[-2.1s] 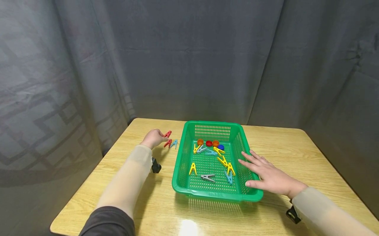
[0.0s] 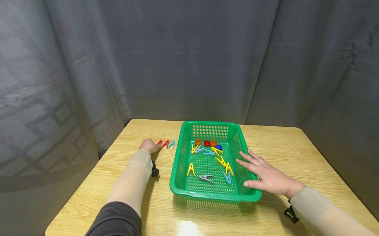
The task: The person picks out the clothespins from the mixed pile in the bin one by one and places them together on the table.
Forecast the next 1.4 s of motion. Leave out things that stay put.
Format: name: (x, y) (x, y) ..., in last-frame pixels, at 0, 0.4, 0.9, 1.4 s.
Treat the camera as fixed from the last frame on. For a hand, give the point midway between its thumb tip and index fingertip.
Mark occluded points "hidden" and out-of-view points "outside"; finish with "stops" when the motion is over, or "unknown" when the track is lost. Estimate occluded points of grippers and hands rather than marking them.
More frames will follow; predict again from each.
left hand: (159, 149) (157, 142) (163, 132) (177, 124)

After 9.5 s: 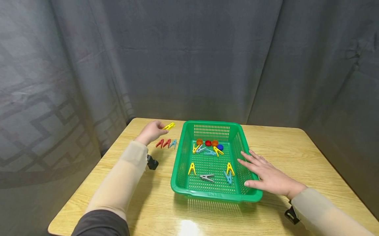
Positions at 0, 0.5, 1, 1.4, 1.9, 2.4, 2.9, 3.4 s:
yellow clothespin: hidden (160, 132) (156, 137) (155, 139) stops

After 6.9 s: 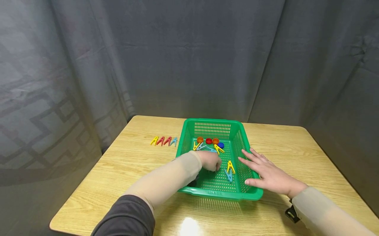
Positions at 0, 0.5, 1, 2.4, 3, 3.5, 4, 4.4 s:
gray clothespin: (213, 171) (214, 169) (216, 167) (217, 165) (216, 167) (220, 164) (222, 157) (221, 147)
left hand: (217, 171) (219, 168) (219, 169) (215, 172) (212, 171) (215, 166) (220, 160) (220, 151)

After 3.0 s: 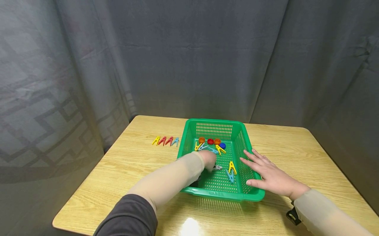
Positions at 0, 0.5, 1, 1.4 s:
gray clothespin: (217, 168) (221, 165) (223, 157) (222, 148)
left hand: (213, 171) (217, 166) (221, 160) (222, 151)

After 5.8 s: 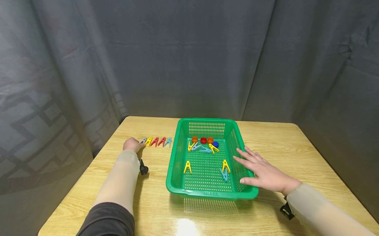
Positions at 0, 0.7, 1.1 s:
left hand: (142, 145) (145, 129) (159, 122)

